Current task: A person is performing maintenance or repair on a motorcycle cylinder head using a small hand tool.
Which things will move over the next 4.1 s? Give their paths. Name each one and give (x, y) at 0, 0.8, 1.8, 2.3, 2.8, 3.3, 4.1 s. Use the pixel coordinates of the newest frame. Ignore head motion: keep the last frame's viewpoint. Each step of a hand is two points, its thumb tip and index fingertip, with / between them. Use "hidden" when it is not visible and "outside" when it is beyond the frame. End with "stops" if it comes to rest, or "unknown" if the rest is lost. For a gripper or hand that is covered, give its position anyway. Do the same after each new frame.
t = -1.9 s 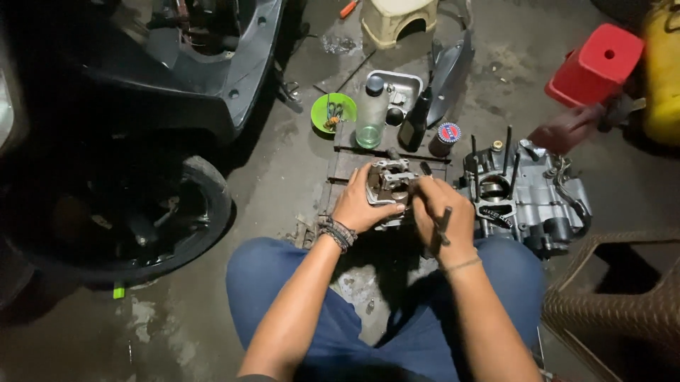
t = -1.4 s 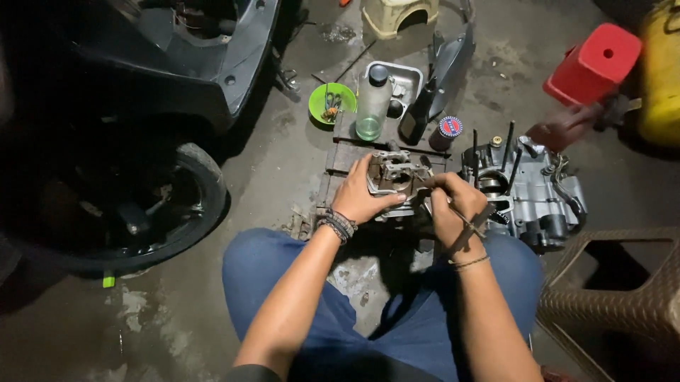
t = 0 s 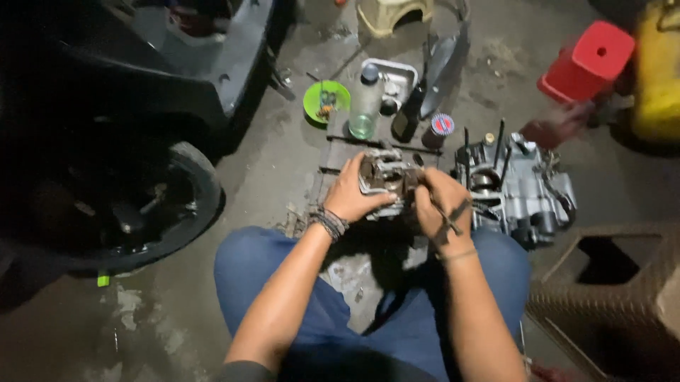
right hand: (429, 184)/(419, 192) (427, 179)/(412, 179) (427, 189)/(415, 193) (415, 186)/(407, 187) (416, 191)/(411, 194) (417, 182)/(413, 186) (430, 183)/(415, 184)

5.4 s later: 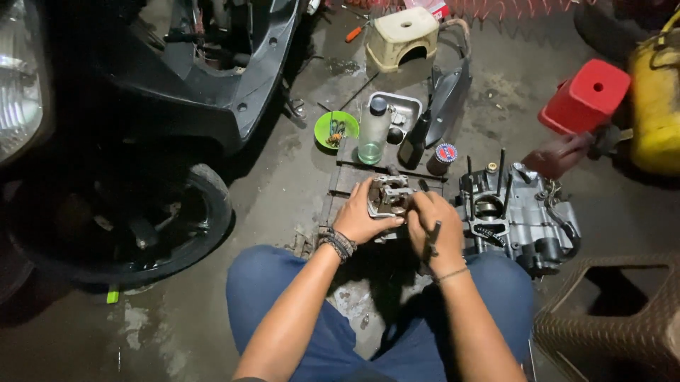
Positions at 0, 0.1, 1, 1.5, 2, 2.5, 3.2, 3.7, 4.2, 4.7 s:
T-handle metal tool: (426, 231) (439, 239) (437, 231) (438, 230) (456, 228) (446, 225) (430, 235) (421, 234) (428, 240) (432, 234)
right hand: (413, 212)/(413, 211) (424, 215)/(415, 214) (423, 205)/(412, 208) (425, 205)/(412, 209) (440, 209)/(424, 209) (430, 203)/(413, 198) (412, 213)/(411, 209) (409, 210)/(408, 205) (413, 215)/(409, 205) (419, 209)/(409, 209)

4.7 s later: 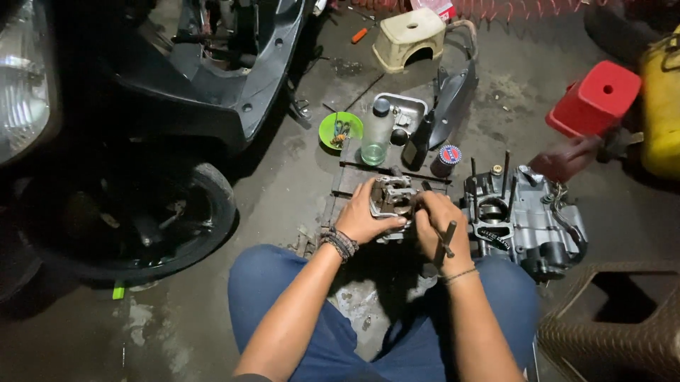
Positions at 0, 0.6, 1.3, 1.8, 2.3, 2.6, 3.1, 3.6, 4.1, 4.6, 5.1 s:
T-handle metal tool: (437, 233) (447, 227) (467, 227) (450, 227) (458, 230) (461, 225) (460, 230) (441, 234) (431, 237) (434, 236) (445, 239)
right hand: (424, 209)/(414, 209) (434, 200)/(422, 200) (440, 207)/(431, 207) (434, 201)/(421, 199) (435, 201)/(423, 199) (437, 201)/(426, 197) (438, 205)/(428, 200) (427, 204)/(419, 206) (415, 211)/(414, 208) (419, 212)/(411, 208) (433, 216)/(416, 213)

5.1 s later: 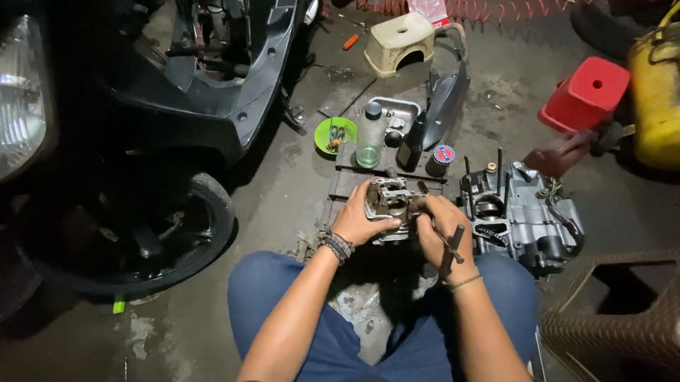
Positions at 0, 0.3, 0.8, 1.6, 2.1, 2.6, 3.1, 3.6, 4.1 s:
right hand: (428, 216)/(412, 214) (421, 218)/(411, 214) (431, 211)/(416, 209) (429, 216)/(412, 215) (426, 204)/(410, 204) (419, 201)/(407, 200) (419, 202)/(406, 201) (415, 218)/(407, 212) (419, 215)/(408, 213)

